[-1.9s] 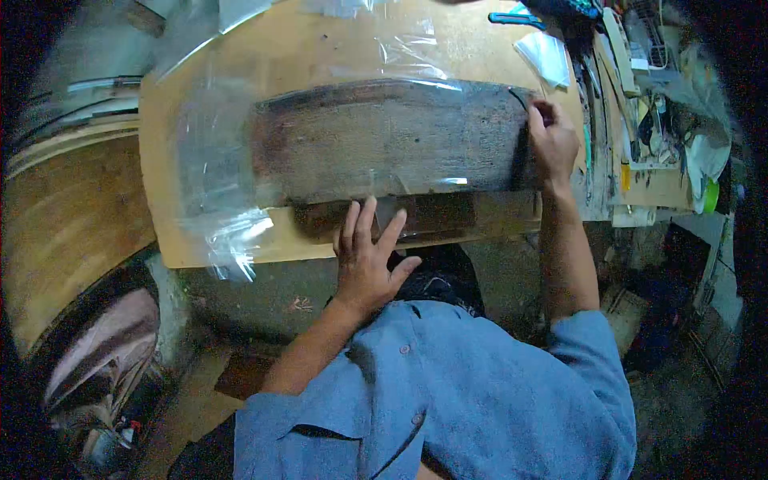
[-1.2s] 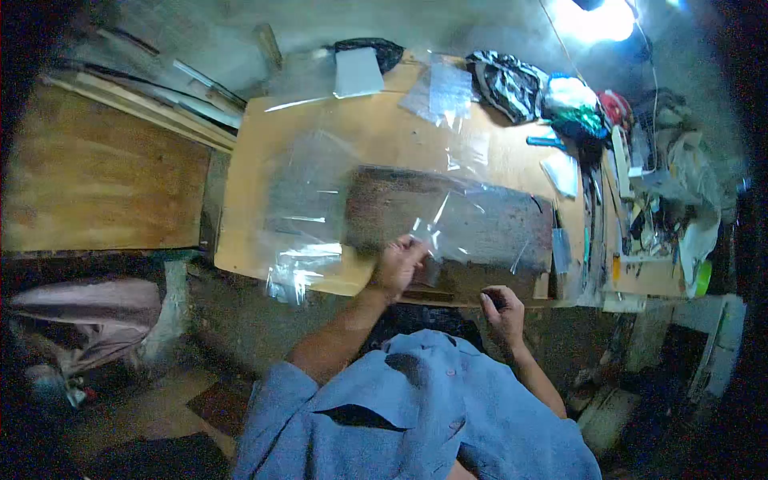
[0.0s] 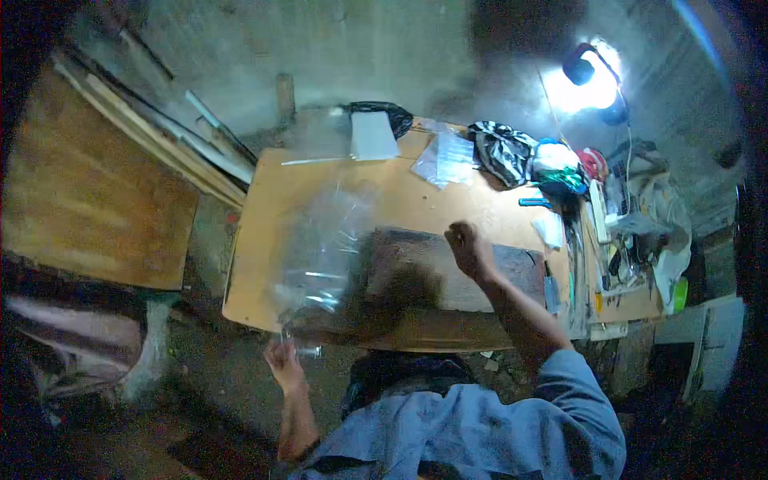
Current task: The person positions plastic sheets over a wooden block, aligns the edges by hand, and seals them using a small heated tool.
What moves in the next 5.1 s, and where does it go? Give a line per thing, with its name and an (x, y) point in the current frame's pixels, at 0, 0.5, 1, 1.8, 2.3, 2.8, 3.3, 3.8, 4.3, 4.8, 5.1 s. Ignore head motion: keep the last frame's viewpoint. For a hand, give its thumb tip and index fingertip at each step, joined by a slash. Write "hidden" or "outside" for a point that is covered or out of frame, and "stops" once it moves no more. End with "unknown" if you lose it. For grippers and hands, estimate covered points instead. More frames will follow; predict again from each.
clear plastic sheet: (430, 163) (430, 163) (434, 162) (466, 310) (496, 316) (521, 290) (606, 309) (545, 312) (526, 331) (515, 333) (505, 334)
folded clear plastic sheets: (455, 157) (455, 157) (443, 156) (456, 292) (481, 314) (423, 268) (436, 177) (462, 179) stops
left hand: (288, 343)/(277, 337) (281, 383)/(256, 376) (301, 381)/(277, 375) (452, 305)/(443, 285) (481, 307)/(479, 313) (387, 281)/(394, 285) (429, 150)/(430, 153) (501, 293)/(497, 284) (484, 320)/(487, 327) (493, 315)/(491, 319) (460, 300)/(460, 306)
right hand: (448, 234)/(452, 227) (459, 172)/(476, 174) (461, 168)/(465, 167) (511, 323)/(493, 317) (520, 309)/(513, 313) (540, 282)/(537, 290) (608, 331)/(602, 328) (542, 316)/(538, 316) (510, 340)/(506, 338) (523, 328)/(522, 330) (538, 317)/(534, 319)

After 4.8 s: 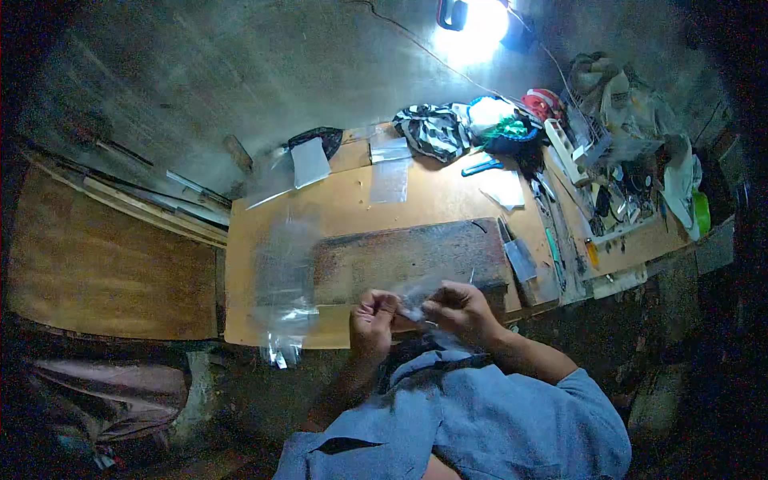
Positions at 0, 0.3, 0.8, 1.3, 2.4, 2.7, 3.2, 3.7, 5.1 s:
clear plastic sheet: (420, 312) (409, 315) (419, 308) (408, 305) (420, 274) (402, 273) (395, 268) (388, 240) (405, 261)
left hand: (392, 296)/(396, 302) (346, 288)/(351, 293) (379, 304)/(383, 304) (354, 273)/(359, 278) (368, 288)/(375, 295) (352, 274)/(361, 280) (348, 284)/(357, 287) (326, 209)/(321, 204) (389, 283)/(387, 258)
right hand: (427, 306)/(429, 308) (452, 290)/(453, 294) (449, 260)/(445, 268) (443, 275)/(440, 281) (465, 179)/(457, 184) (423, 273)/(428, 255) (420, 291)/(420, 282) (415, 183)/(423, 168) (418, 288)/(418, 261)

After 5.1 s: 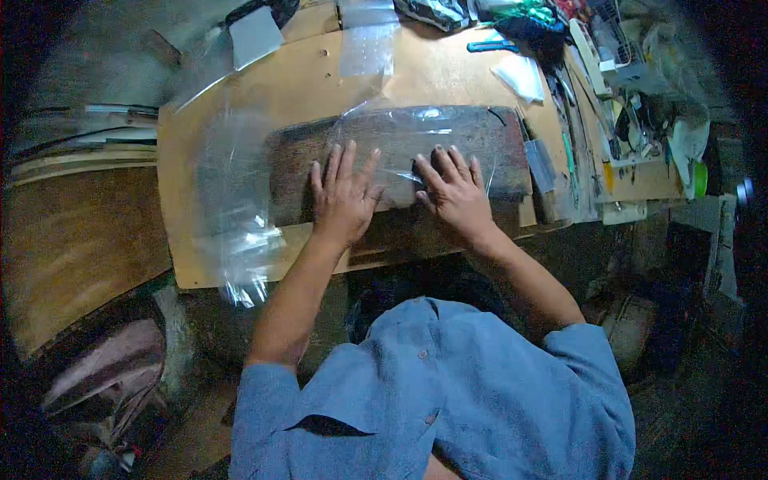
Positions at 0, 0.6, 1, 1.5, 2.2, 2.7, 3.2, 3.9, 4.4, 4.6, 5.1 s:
clear plastic sheet: (402, 156) (397, 159) (397, 155) (396, 148) (394, 152) (408, 164) (411, 171) (389, 178) (388, 177) (389, 173) (390, 170)
left hand: (379, 188)/(375, 152) (384, 222)/(375, 170) (389, 207)/(375, 156) (392, 185)/(376, 140) (361, 207)/(342, 166) (405, 259)/(380, 211) (447, 232)/(453, 230) (377, 218)/(377, 218) (407, 249)/(401, 228) (416, 258)/(403, 233) (431, 246)/(409, 206)
right hand: (421, 193)/(421, 157) (420, 215)/(430, 165) (419, 198)/(428, 153) (418, 181)/(424, 138) (428, 211)/(439, 165) (502, 201)/(500, 207) (466, 267)/(464, 262) (421, 244)/(420, 249) (417, 228)/(418, 230) (418, 238)/(419, 232) (417, 227)/(417, 224)

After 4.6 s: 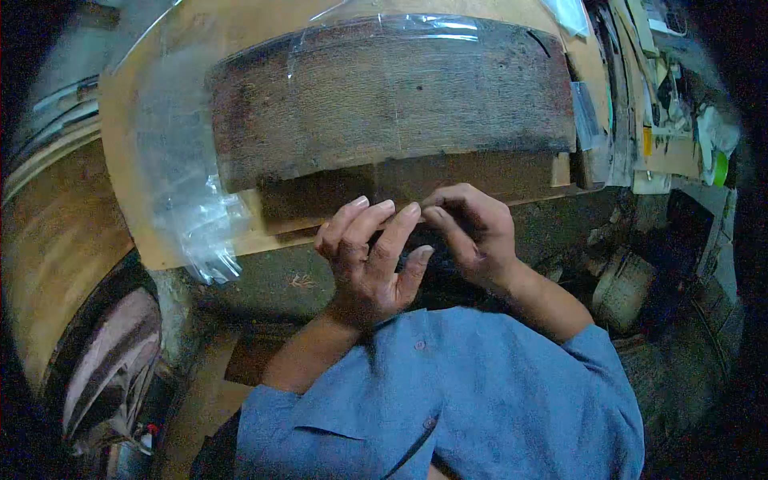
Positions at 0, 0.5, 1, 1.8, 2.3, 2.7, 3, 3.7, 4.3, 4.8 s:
small dark sealing tool: (539, 43) (539, 43) (539, 43) (539, 43) (539, 43) (548, 47) (443, 133) (414, 140) (533, 70) (530, 68)
clear plastic sheet: (384, 110) (385, 103) (386, 99) (385, 90) stops
left hand: (428, 246)/(409, 210) (446, 219)/(415, 159) (454, 214)/(421, 151) (448, 213)/(422, 151) unknown
right hand: (431, 214)/(432, 203) (425, 186)/(424, 181) (455, 194)/(464, 127) (461, 192)/(473, 132) (570, 72)/(576, 62) (556, 53)/(558, 51) (464, 146)/(466, 127) (430, 154)/(431, 135) (552, 75)/(558, 67) (405, 156)/(410, 177)

